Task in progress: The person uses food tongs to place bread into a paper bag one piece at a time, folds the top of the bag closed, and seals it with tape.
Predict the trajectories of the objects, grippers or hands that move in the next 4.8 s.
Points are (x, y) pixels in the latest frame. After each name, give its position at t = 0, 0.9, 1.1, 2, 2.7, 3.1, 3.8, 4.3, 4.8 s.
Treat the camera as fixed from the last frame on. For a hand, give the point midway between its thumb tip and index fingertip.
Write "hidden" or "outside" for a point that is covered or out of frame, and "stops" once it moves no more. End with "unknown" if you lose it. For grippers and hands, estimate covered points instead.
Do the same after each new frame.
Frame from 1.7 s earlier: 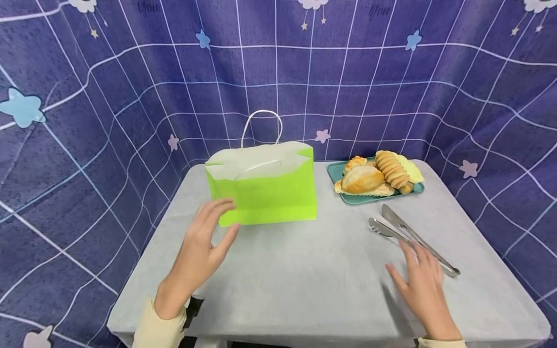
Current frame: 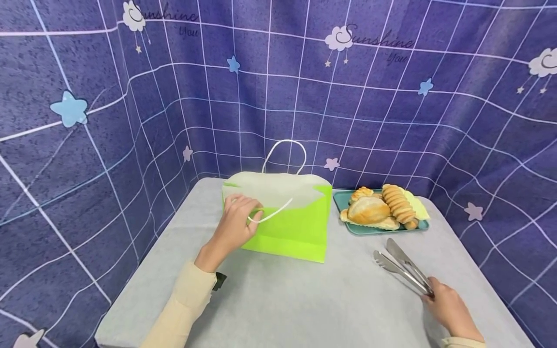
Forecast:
green paper bag: (278, 213) (277, 219) (278, 219) (276, 225) (277, 223) (278, 222) (278, 220) (278, 220) (276, 231)
metal food tongs: (409, 272) (395, 231) (394, 230) (390, 227) (393, 224) (393, 224) (404, 219) (373, 212) (333, 216)
smooth oval bread roll: (368, 210) (368, 210) (368, 210) (368, 210) (364, 208) (363, 210) (365, 189) (316, 179) (275, 206)
left hand: (256, 211) (252, 220) (252, 221) (248, 227) (251, 225) (252, 225) (255, 222) (259, 222) (261, 226)
right hand: (420, 292) (407, 243) (407, 236) (402, 236) (404, 238) (404, 236) (415, 236) (379, 230) (346, 234)

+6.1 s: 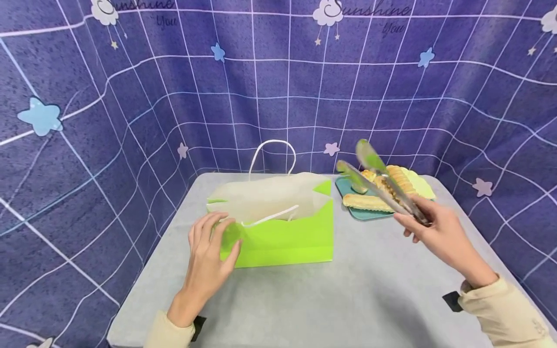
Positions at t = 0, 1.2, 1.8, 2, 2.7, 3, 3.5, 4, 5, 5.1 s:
metal food tongs: (390, 192) (425, 207) (421, 209) (422, 210) (420, 209) (419, 206) (415, 201) (407, 198) (359, 210) (353, 211)
ridged spiral bread: (400, 182) (400, 182) (400, 182) (398, 186) (397, 186) (397, 180) (385, 170) (372, 163) (308, 171) (301, 173)
right hand: (390, 210) (425, 222) (423, 224) (421, 225) (421, 224) (422, 222) (416, 218) (412, 217) (375, 228) (370, 229)

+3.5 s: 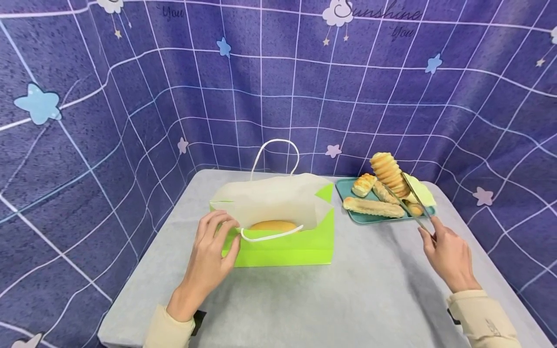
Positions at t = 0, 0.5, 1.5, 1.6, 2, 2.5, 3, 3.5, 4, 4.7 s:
metal food tongs: (418, 207) (411, 204) (366, 215) (360, 216) (345, 219) (341, 223) (338, 226) (343, 221) (364, 217) (396, 214)
ridged spiral bread: (390, 175) (379, 167) (316, 173) (309, 175) (294, 184) (290, 191) (285, 195) (306, 213) stops
right hand: (419, 225) (416, 223) (382, 234) (377, 235) (362, 237) (358, 241) (353, 243) (358, 241) (378, 238) (402, 232)

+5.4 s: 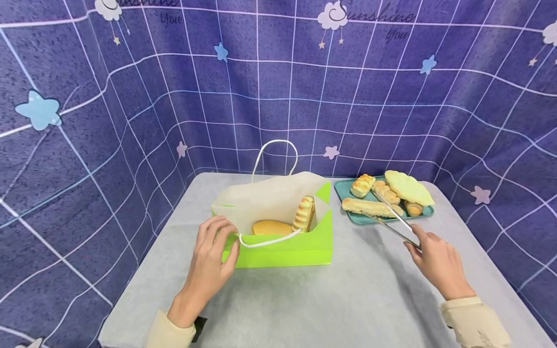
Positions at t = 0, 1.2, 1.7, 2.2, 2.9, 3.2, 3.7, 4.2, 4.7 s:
metal food tongs: (395, 221) (388, 218) (386, 217) (383, 216) (388, 215) (390, 213) (390, 209) (388, 205) (371, 208)
long striped bread stick: (372, 208) (372, 208) (372, 205) (372, 206) (376, 201) (375, 195) (370, 187) (363, 179) (332, 173)
right hand: (402, 236) (395, 235) (392, 233) (391, 236) (399, 236) (401, 234) (401, 231) (402, 227) (388, 230)

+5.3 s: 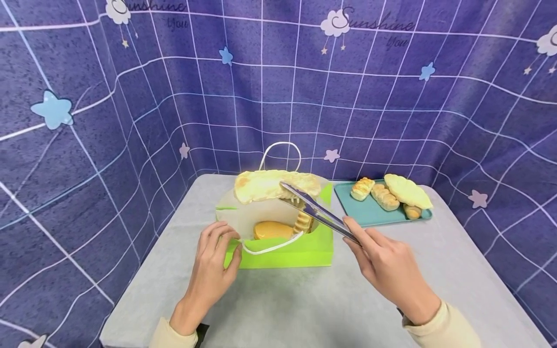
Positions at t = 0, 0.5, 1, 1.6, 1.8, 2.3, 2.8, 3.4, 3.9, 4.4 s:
metal food tongs: (322, 213) (318, 207) (316, 206) (337, 206) (348, 201) (385, 201) (407, 206) (425, 209) stops
long striped bread stick: (277, 186) (279, 184) (273, 219) stops
right hand: (341, 233) (332, 223) (329, 220) (350, 221) (362, 220) (394, 217) (413, 221) (430, 222) stops

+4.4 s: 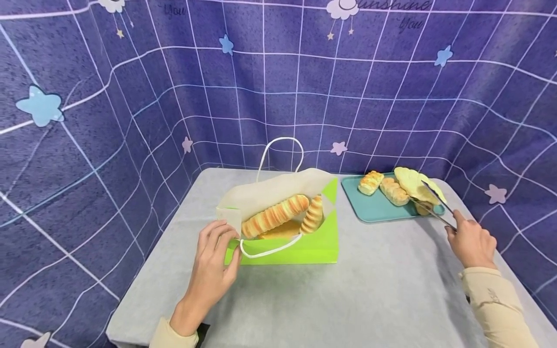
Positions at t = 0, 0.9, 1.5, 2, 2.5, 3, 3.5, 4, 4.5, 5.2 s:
metal food tongs: (439, 208) (439, 211) (436, 208) (431, 199) (420, 195) (395, 204) (352, 216) (330, 225) (339, 223) (375, 217)
large croissant with pale underside: (419, 187) (420, 187) (420, 184) (408, 165) (391, 153) (353, 155) (300, 169) (274, 185) (276, 220) (276, 220)
right hand: (444, 221) (444, 226) (446, 229) (440, 222) (432, 219) (413, 231) (374, 238) (349, 244) (358, 244) (394, 237)

